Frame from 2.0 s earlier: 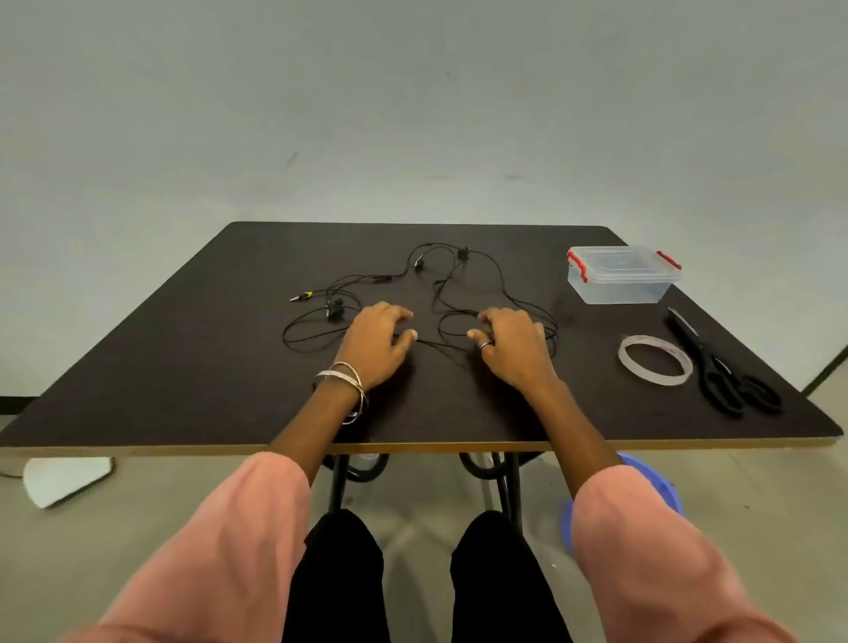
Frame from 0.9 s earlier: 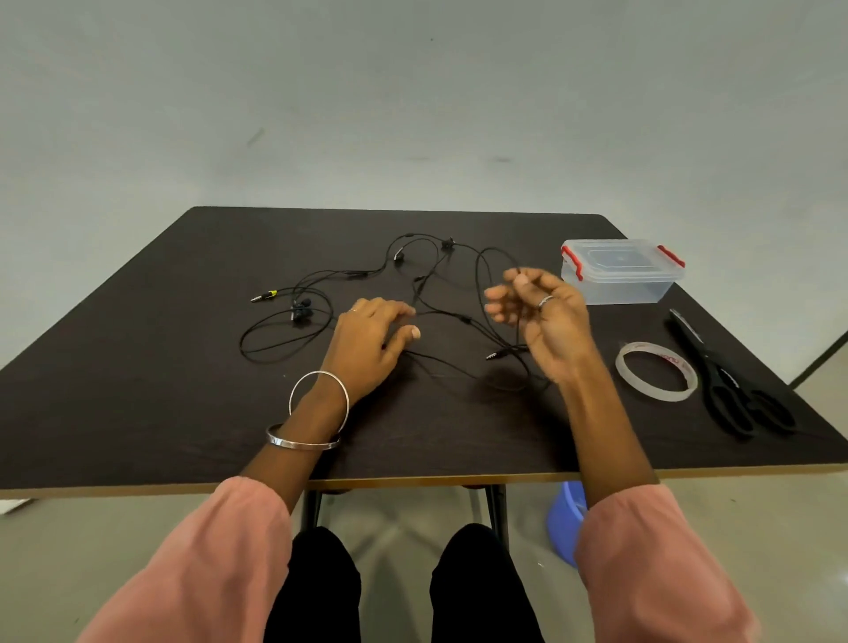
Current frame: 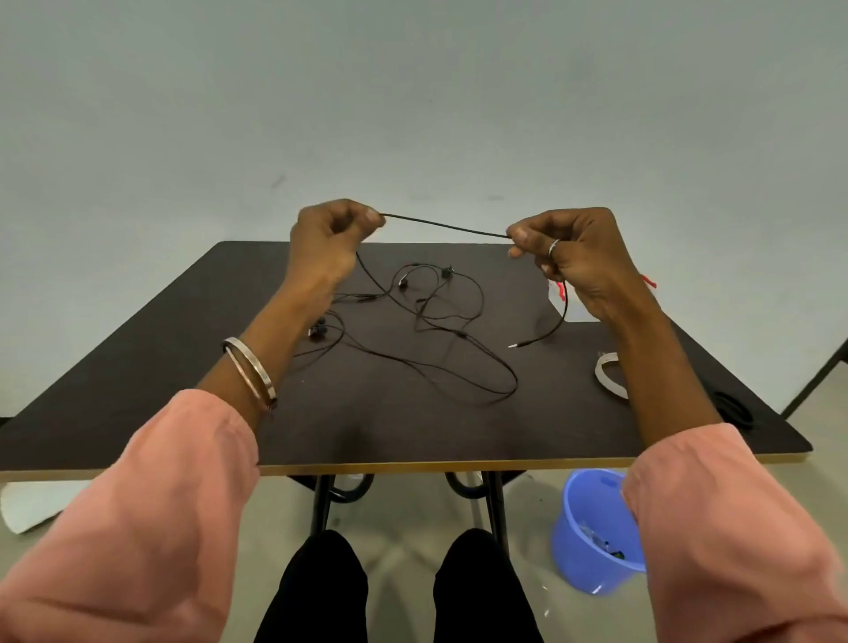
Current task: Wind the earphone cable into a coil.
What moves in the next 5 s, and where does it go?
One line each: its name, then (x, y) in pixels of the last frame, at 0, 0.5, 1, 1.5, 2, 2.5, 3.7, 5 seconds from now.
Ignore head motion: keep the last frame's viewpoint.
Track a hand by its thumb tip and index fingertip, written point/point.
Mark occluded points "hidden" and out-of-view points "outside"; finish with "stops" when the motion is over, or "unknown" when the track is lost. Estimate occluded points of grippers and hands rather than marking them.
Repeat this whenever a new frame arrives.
black earphones with plain plug: (437, 225) (409, 243) (415, 243) (402, 229) (384, 230) (411, 238) (387, 189) (421, 240)
left hand: (379, 212)/(384, 219) (363, 218)/(368, 229) (397, 196)/(403, 210) (372, 181)/(384, 179) (270, 201)/(272, 189) (407, 219)/(412, 243) (255, 169)/(280, 175) (370, 216)/(384, 236)
right hand: (516, 229)/(511, 232) (501, 275)/(487, 270) (409, 263)/(418, 242) (388, 264)/(388, 259) (486, 252)/(482, 258) (424, 224)/(427, 222) (524, 226)/(512, 215) (505, 280)/(509, 255)

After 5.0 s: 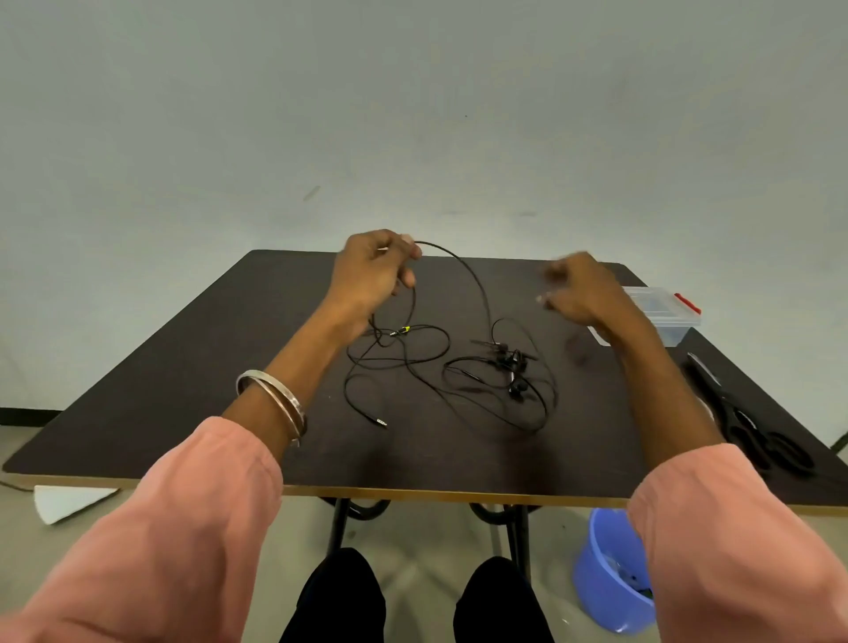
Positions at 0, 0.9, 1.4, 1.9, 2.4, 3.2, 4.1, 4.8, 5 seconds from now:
black earphones with plain plug: (457, 260) (530, 364) (471, 330) (521, 372) (481, 318) (468, 350) (431, 379) (422, 391) (435, 375)
left hand: (407, 235)/(420, 255) (417, 331)/(418, 340) (433, 343)/(436, 347) (425, 337)/(427, 346) (423, 346)/(434, 362) (432, 342)/(446, 359) (416, 339)/(412, 310) (400, 332)/(397, 304) (420, 359)/(411, 318)
right hand: (542, 302)/(546, 276) (581, 355)/(593, 339) (479, 321)/(471, 327) (534, 334)/(525, 282) (528, 292)/(518, 293) (458, 343)/(443, 329) (438, 391)/(432, 393) (433, 421)/(421, 412) (450, 379)/(448, 382)

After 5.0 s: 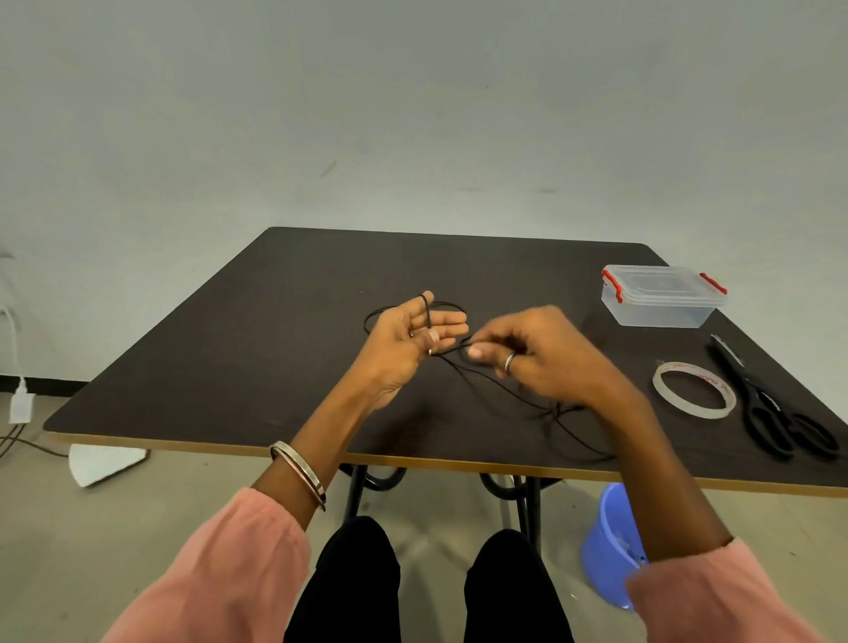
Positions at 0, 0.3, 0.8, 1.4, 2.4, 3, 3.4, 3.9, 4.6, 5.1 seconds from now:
black earphones with plain plug: (453, 347) (485, 328) (476, 317) (439, 321) (488, 332) (437, 286) (449, 307) (488, 309) (418, 270) (429, 296)
left hand: (438, 332)/(430, 291) (481, 355)/(495, 315) (481, 338)/(502, 298) (435, 308)/(437, 276) (487, 348)/(516, 326) (435, 260)/(441, 240) (451, 301)/(450, 270) (488, 331)/(513, 304) (414, 244)/(432, 229) (434, 279)/(443, 263)
right hand: (469, 350)/(467, 353) (487, 277)/(497, 281) (492, 276)/(492, 298) (467, 331)/(465, 331) (497, 263)/(496, 269) (462, 354)/(449, 348) (479, 294)/(470, 289) (504, 237)/(499, 236) (443, 356)/(433, 349) (474, 318)/(474, 316)

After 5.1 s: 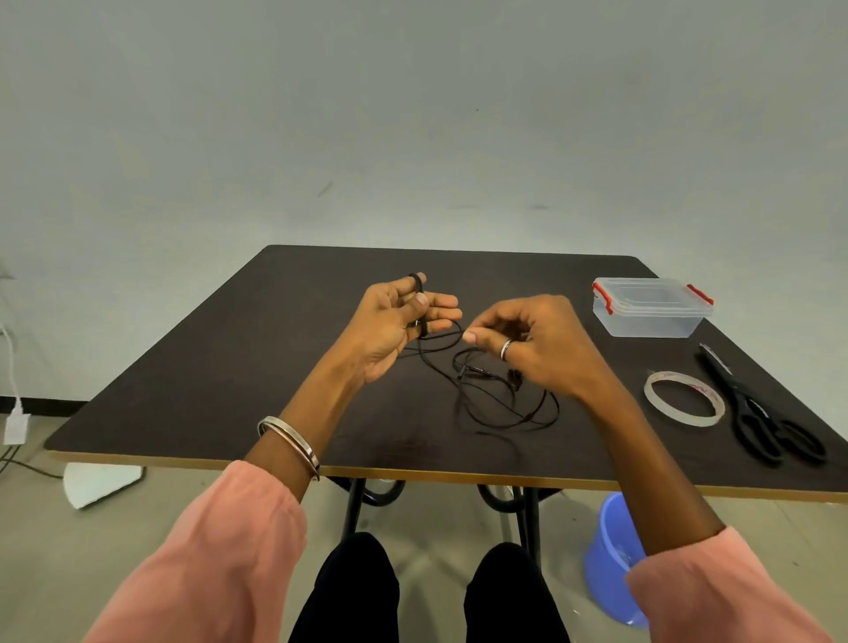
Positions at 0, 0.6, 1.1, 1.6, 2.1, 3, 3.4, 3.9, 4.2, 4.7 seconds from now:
black earphones with plain plug: (423, 312) (484, 337) (455, 303) (426, 303) (449, 327) (430, 271) (399, 266) (425, 304) (453, 316) (441, 332)
left hand: (427, 295)/(436, 280) (480, 356)/(507, 333) (450, 298)/(479, 292) (418, 280)/(434, 268) (450, 321)/(468, 311) (421, 260)/(458, 252) (392, 243)/(403, 229) (420, 295)/(434, 290) (448, 305)/(469, 322) (428, 295)/(432, 321)
right hand: (466, 333)/(466, 331) (511, 255)/(502, 251) (494, 315)/(484, 321) (445, 381)/(439, 348) (481, 318)/(468, 295) (479, 295)/(468, 290) (451, 331)/(430, 308) (448, 302)/(438, 290) (466, 294)/(455, 285) (463, 313)/(453, 304)

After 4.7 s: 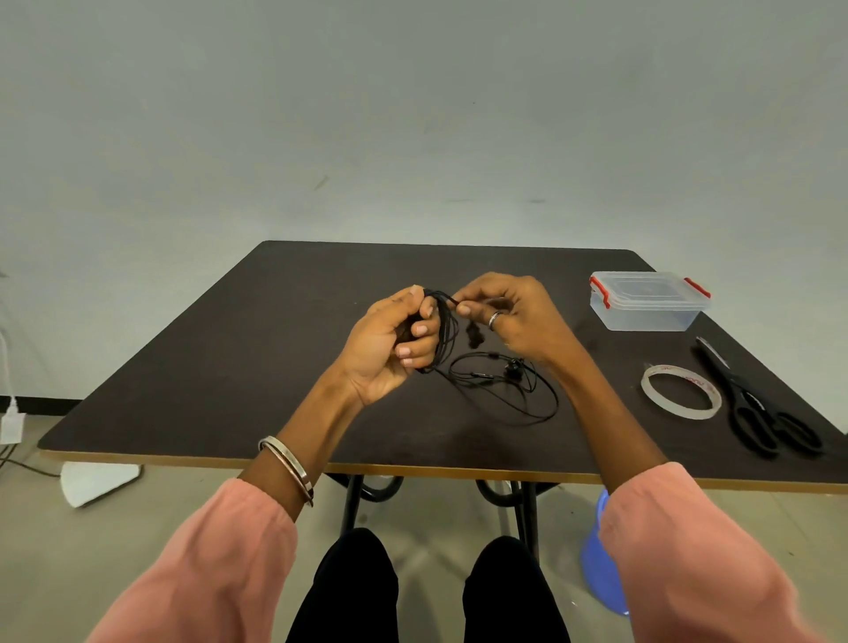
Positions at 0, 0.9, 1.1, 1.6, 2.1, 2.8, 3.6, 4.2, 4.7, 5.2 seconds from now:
black earphones with plain plug: (437, 327) (449, 341) (452, 342) (452, 340) (449, 344) (437, 344) (468, 349) (577, 354) (577, 367) (592, 354)
left hand: (423, 290)/(427, 316) (437, 311)/(451, 333) (433, 315)/(449, 335) (430, 318)/(447, 327) (432, 326)/(447, 326) (420, 312)/(433, 324) (463, 317)/(469, 327) (542, 345)/(550, 340) (537, 353)/(524, 338) (584, 337)/(561, 324)
right hand: (459, 308)/(449, 299) (458, 332)/(449, 336) (461, 329)/(452, 333) (461, 330)/(449, 326) (454, 333)/(462, 303) (457, 357)/(460, 327) (490, 335)/(481, 317) (581, 344)/(580, 335) (576, 357)/(571, 358) (583, 345)/(582, 336)

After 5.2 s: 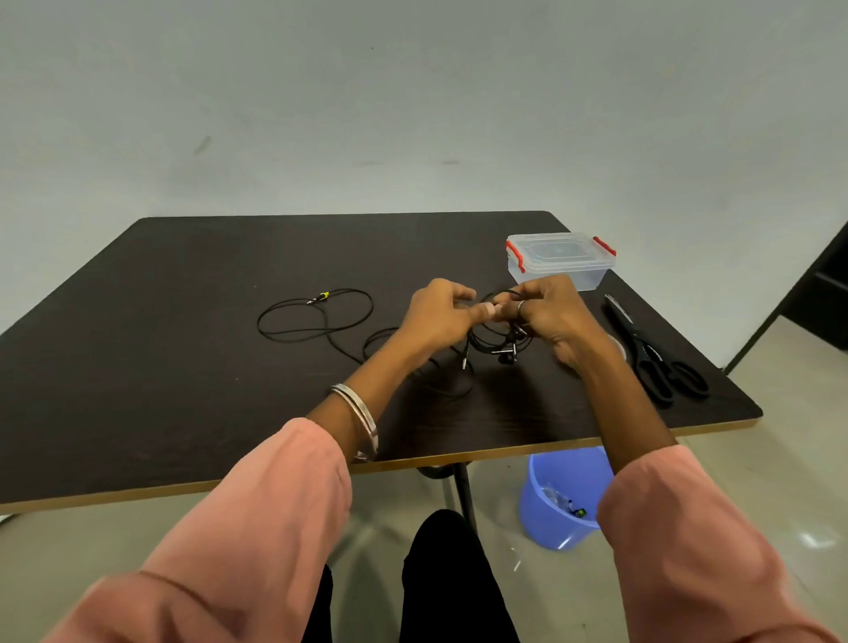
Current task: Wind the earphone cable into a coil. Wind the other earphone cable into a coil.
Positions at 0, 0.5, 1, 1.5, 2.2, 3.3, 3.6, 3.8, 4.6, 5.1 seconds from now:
black earphones with plain plug: (498, 326) (498, 307) (495, 313) (484, 313) (503, 295) (472, 329) (464, 325) stops
black earphones with yellow-banded plug: (344, 337) (344, 337) (344, 337) (344, 337) (344, 337) (344, 337) (344, 337) (344, 337) (361, 313) (318, 248)
left hand: (496, 306)/(475, 293) (484, 288)/(491, 299) (487, 280)/(492, 294) (464, 292)/(481, 282) (478, 290)/(492, 280) (427, 319)/(458, 325) (410, 302)/(442, 303) (395, 302)/(411, 294) (330, 324)/(333, 319) (197, 247)/(207, 253)
right hand: (497, 314)/(496, 305) (517, 268)/(502, 273) (503, 310)/(498, 282) (507, 318)/(510, 298) (519, 300)/(511, 279) (493, 341)/(501, 327) (495, 326)/(499, 300) (436, 364)/(441, 350) (386, 307)/(388, 320) (404, 249)/(392, 247)

